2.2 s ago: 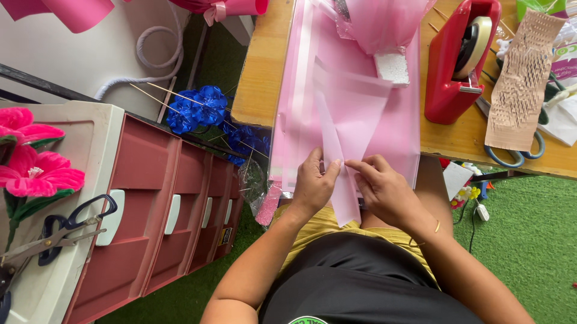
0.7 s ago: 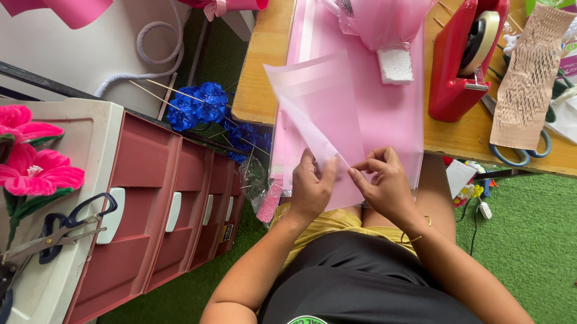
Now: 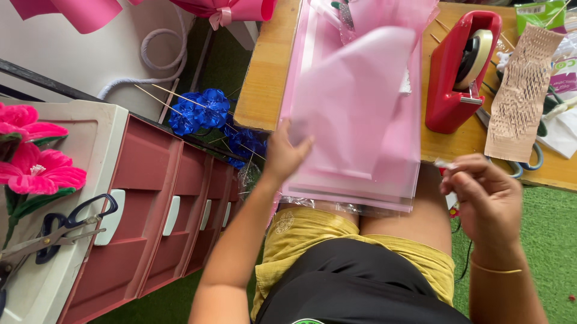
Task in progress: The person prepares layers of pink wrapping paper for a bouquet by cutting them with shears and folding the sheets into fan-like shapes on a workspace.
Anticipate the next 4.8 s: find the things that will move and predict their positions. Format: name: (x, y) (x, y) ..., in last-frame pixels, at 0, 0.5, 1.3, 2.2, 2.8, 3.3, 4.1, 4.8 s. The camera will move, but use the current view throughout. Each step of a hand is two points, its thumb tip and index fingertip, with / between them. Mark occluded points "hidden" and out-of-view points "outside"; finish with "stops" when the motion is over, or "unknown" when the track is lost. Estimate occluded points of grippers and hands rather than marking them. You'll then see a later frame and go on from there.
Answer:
small translucent pink sheet: (347, 103) (325, 104) stops
strip of clear tape: (444, 165) (395, 182) (389, 190) (386, 198) (392, 192) (388, 192) (391, 191) (400, 203)
left hand: (312, 137)/(301, 128) (386, 180)/(384, 168) (399, 207)/(386, 188) (382, 192)/(382, 191) (380, 191)/(385, 189) (377, 191)/(374, 169) (398, 215)/(396, 193) (381, 205)/(383, 202)
right hand: (455, 179)/(453, 172) (402, 192)/(402, 177) (396, 183)/(391, 162) (395, 196)/(389, 199) (419, 191)/(402, 177) (422, 177)/(415, 178) (386, 198)/(394, 180) (408, 211)/(413, 199)

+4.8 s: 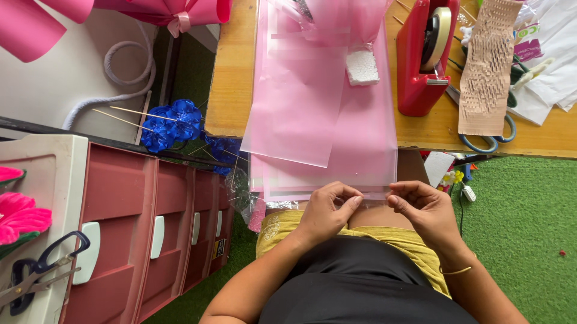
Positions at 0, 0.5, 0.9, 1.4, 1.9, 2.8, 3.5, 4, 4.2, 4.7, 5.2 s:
strip of clear tape: (379, 193) (442, 183) (461, 186) (451, 153) (424, 174) (349, 227) hidden hidden hidden hidden hidden
pink wrapping sheet with white border: (363, 133) (363, 133) (363, 133) (363, 133) (363, 133) (363, 133) (363, 133) (358, 133) (357, 131) (356, 139) (351, 124)
left hand: (360, 198)/(362, 194) (347, 190)/(350, 187) (311, 173)/(313, 170) (321, 178)/(323, 176) (351, 188)/(353, 182) (346, 228)/(346, 225) (245, 274)/(236, 260) (247, 231)/(240, 247) (229, 253)/(238, 247) (250, 238)/(243, 239) (238, 256)/(244, 239)
right hand: (389, 199)/(392, 187) (458, 190)/(448, 184) (461, 191)/(468, 191) (459, 149)/(456, 153) (435, 175)/(439, 170) (345, 232)/(350, 227) (362, 201)/(363, 196) (390, 167)/(386, 173) (388, 166)/(387, 168) (379, 175)/(391, 186) (356, 122)/(363, 115)

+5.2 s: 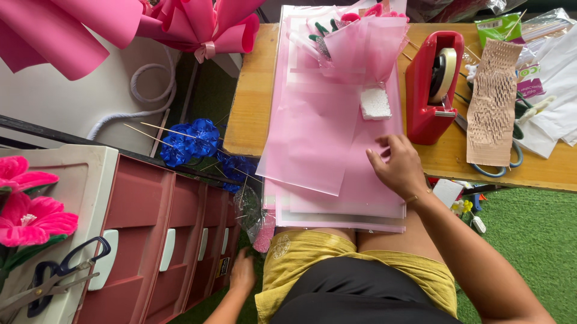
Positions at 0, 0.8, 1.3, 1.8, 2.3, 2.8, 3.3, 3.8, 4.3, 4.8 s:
pink-wrapped flower bouquet with foam base: (362, 52) (370, 48) (429, 53) outside (525, 83) stops
pink wrapping sheet with white border: (361, 162) (361, 162) (361, 162) (361, 162) (372, 127) (386, 139) (422, 206) (441, 196) (394, 251) (354, 204)
left hand: (245, 278)/(252, 261) (389, 209)/(395, 195) (374, 226)/(400, 205) (361, 218)/(384, 202) (368, 206)/(376, 205) (368, 191)/(346, 192) (326, 217)/(342, 186) (334, 231)/(349, 205) (325, 246)/(329, 237) (307, 239)/(304, 235)
right hand: (369, 151)/(377, 144) (360, 102)/(392, 83) (401, 146)/(459, 120) (511, 151)/(574, 141) (500, 164)/(531, 147) (401, 184)/(404, 169) (445, 126)/(426, 113) (503, 167)/(478, 153) (501, 272)/(482, 231) (424, 241)/(428, 224)

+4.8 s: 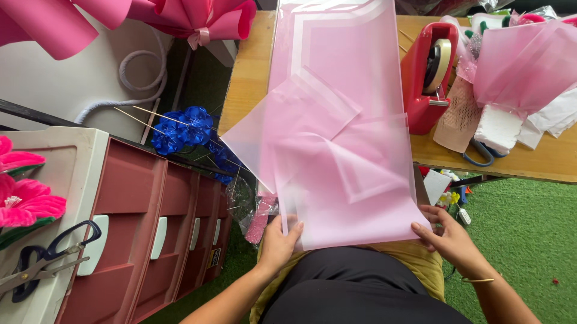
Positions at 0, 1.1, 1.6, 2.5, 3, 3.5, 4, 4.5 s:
pink wrapping sheet with white border: (350, 184) (347, 128) (303, 76) (312, 134) (310, 139) (311, 141) (310, 153) (303, 156)
left hand: (301, 224)/(298, 220) (243, 77)/(266, 109) (246, 148)/(253, 154) (279, 189)/(279, 194) (276, 195)/(254, 182) (274, 199)/(265, 193) (285, 218)/(287, 206) (290, 229)/(292, 212)
right hand: (415, 226)/(419, 210) (495, 57)/(484, 64) (421, 126)/(422, 129) (391, 165)/(393, 172) (389, 171)/(394, 171) (388, 173)/(391, 175) (389, 180)/(391, 182) (387, 176)/(387, 175)

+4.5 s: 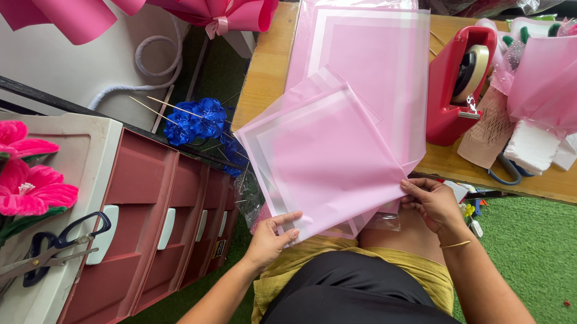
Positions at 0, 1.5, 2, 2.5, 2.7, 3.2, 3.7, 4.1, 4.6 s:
pink wrapping sheet with white border: (320, 162) (321, 155) (314, 129) (301, 110) (301, 108) (300, 100) (306, 103) (309, 111) (312, 113)
blue and grey scissors: (506, 169) (506, 169) (506, 169) (490, 176) (480, 207) (378, 207) (378, 196) stops
left hand: (300, 232)/(302, 215) (301, 229)/(300, 208) (334, 195)/(323, 178) (340, 156)/(332, 144) (341, 153)/(334, 142) (345, 133)/(337, 121) (350, 138)/(342, 126) (363, 143)/(353, 131) (365, 149)/(355, 135)
right hand: (404, 184)/(403, 183) (407, 163)/(410, 164) (453, 161)/(454, 162) (489, 184)/(503, 185) (482, 238)/(480, 247) (413, 223)/(355, 236) (407, 205)/(354, 217) (414, 208)/(360, 215) (404, 205)/(362, 212)

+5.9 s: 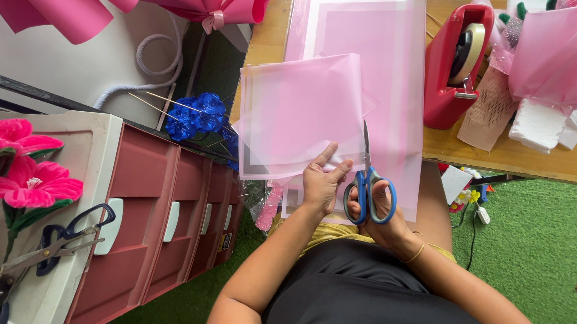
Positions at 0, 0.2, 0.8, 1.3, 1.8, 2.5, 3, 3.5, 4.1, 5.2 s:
pink wrapping sheet with white border: (302, 117) (301, 123) (296, 134) (301, 144) (299, 154) (302, 170) (321, 117) (317, 106) (286, 128) (228, 94)
folded pink half-sheet with white border: hidden hidden hidden hidden hidden hidden (356, 155) (334, 80) stops
blue and grey scissors: (368, 173) (368, 171) (366, 168) (366, 161) (365, 153) (373, 131) (458, 191) (570, 162) (550, 157) (550, 157)
left hand: (351, 162)/(333, 146) (352, 168)/(336, 149) (327, 174)/(332, 157) (318, 194)/(332, 178) (318, 212)/(332, 209) (314, 234)/(325, 211) (304, 176)/(311, 166) (278, 148)/(254, 122) (257, 87)/(258, 95) (132, 92)/(140, 90)
right hand: (386, 177)/(350, 191) (386, 174)/(350, 189) (380, 171)/(348, 189) (381, 159)/(350, 176) (377, 154)/(342, 148) (386, 130)/(356, 126) (453, 202)/(436, 213) (546, 166)/(549, 195) (419, 178)/(422, 164) (298, 129)/(295, 121)

